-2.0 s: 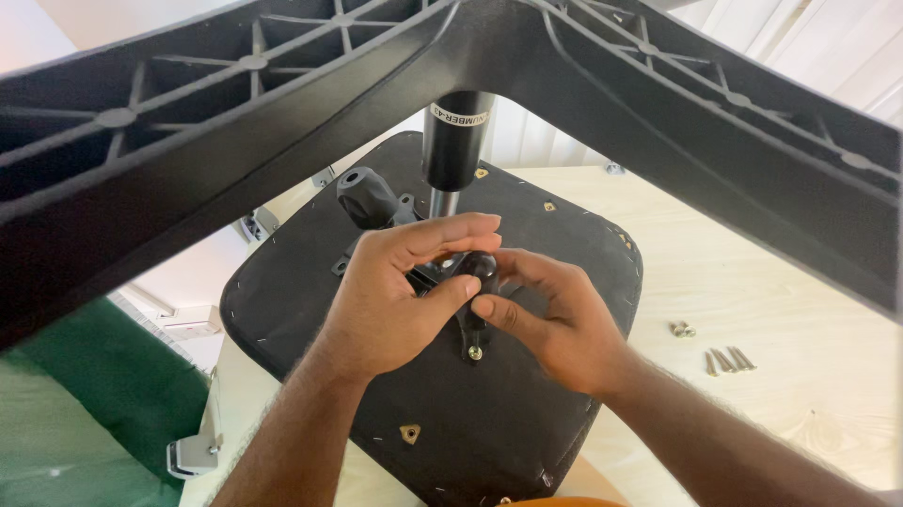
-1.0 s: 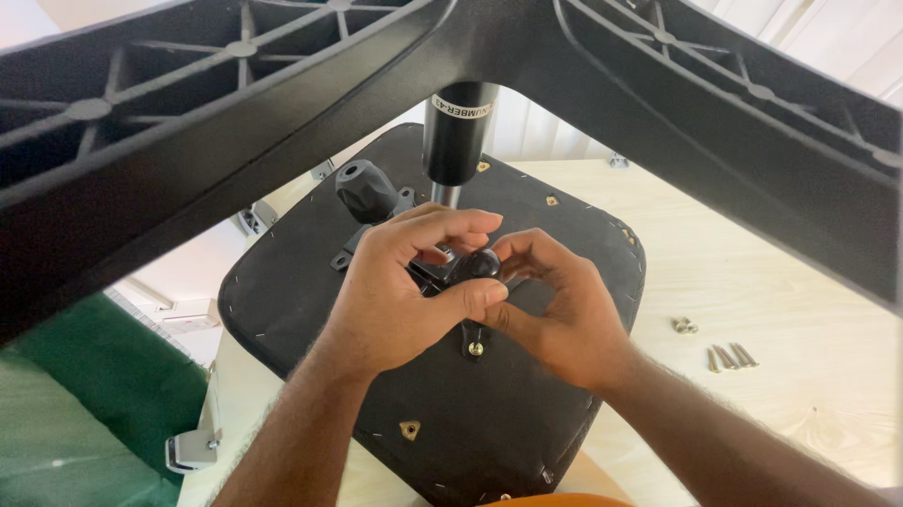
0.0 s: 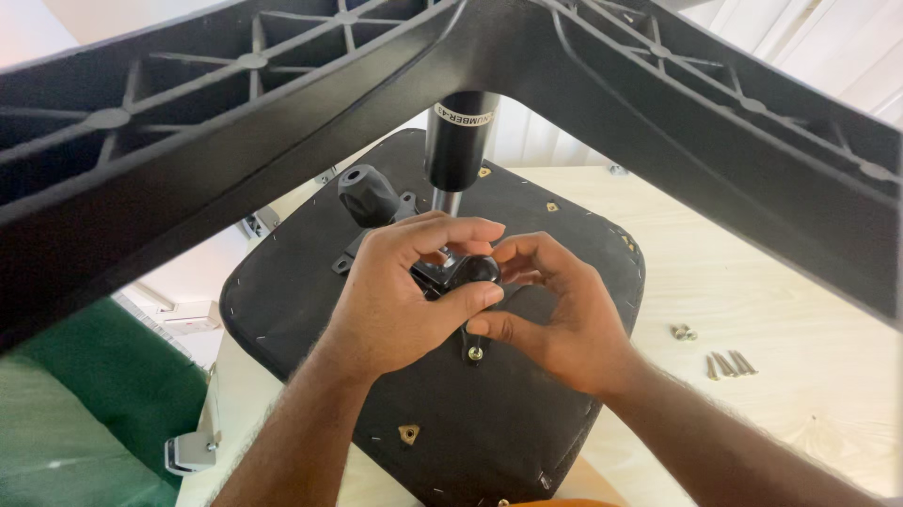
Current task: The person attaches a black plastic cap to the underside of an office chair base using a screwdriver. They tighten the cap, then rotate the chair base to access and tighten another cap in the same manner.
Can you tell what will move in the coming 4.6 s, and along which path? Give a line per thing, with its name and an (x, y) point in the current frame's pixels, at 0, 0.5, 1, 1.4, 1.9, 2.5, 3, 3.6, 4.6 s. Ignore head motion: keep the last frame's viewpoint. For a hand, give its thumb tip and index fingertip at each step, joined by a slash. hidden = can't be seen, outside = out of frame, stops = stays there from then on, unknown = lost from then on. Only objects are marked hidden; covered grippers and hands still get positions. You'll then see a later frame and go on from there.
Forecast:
left hand: (493, 291)/(498, 232) (501, 298)/(500, 225) (482, 282)/(500, 221) (486, 284)/(500, 229) (501, 288)/(504, 223) (485, 280)/(494, 188) (500, 291)/(489, 191) (503, 295)/(485, 187) (501, 294)/(499, 217)
right hand: (473, 330)/(490, 261) (474, 313)/(489, 269) (482, 305)/(475, 257) (481, 312)/(489, 252) (478, 310)/(500, 262) (483, 302)/(474, 253) (474, 327)/(488, 245) (477, 317)/(482, 267) (472, 315)/(492, 262)

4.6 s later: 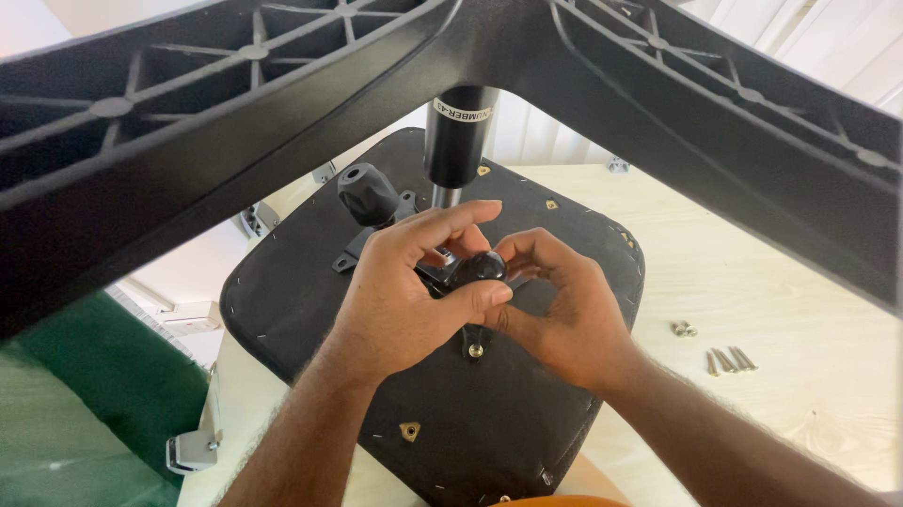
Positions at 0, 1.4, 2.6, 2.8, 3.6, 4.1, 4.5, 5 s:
left hand: (500, 293)/(498, 215) (506, 294)/(500, 224) (502, 298)/(501, 220) (509, 300)/(503, 218) (476, 282)/(501, 222) (498, 291)/(497, 227) (501, 291)/(495, 213) (480, 277)/(499, 217)
right hand: (472, 314)/(491, 261) (467, 325)/(486, 261) (475, 324)/(488, 256) (471, 329)/(497, 260) (482, 310)/(476, 264) (470, 333)/(488, 260) (473, 311)/(483, 257) (483, 305)/(476, 253)

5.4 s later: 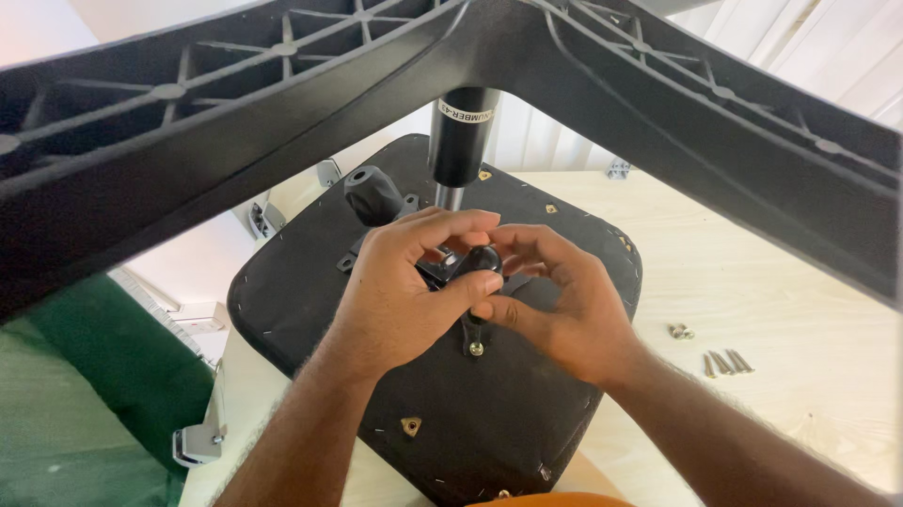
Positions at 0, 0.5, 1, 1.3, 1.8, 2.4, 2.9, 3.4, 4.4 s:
left hand: (494, 284)/(496, 222) (507, 290)/(497, 219) (479, 270)/(498, 216) (483, 274)/(495, 218) (501, 287)/(499, 216) (483, 272)/(500, 214) (500, 279)/(501, 218) (498, 280)/(503, 209) (507, 282)/(498, 222)
right hand: (477, 310)/(484, 241) (480, 301)/(485, 249) (484, 295)/(474, 249) (481, 302)/(482, 239) (473, 306)/(495, 256) (491, 296)/(481, 246) (476, 312)/(499, 246) (485, 298)/(489, 251) (476, 297)/(490, 252)

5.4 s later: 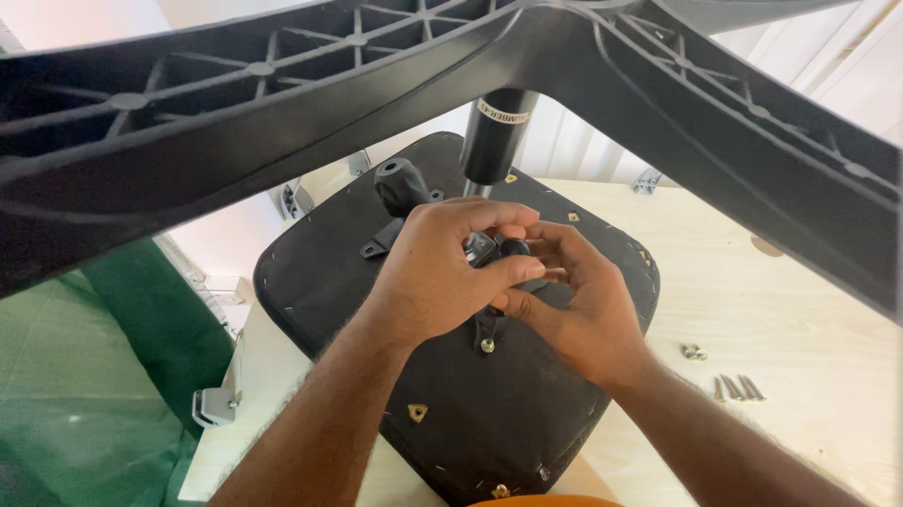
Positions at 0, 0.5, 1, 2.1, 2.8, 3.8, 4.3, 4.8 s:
left hand: (535, 270)/(532, 218) (532, 271)/(524, 221) (516, 265)/(530, 207) (516, 264)/(523, 233) (527, 271)/(509, 240) (511, 256)/(523, 231) (511, 263)/(518, 216) (502, 250)/(522, 217)
right hand: (494, 299)/(517, 233) (493, 293)/(518, 246) (498, 286)/(516, 246) (477, 292)/(498, 243) (489, 281)/(517, 243) (481, 287)/(510, 239) (489, 278)/(508, 248) (489, 284)/(505, 240)

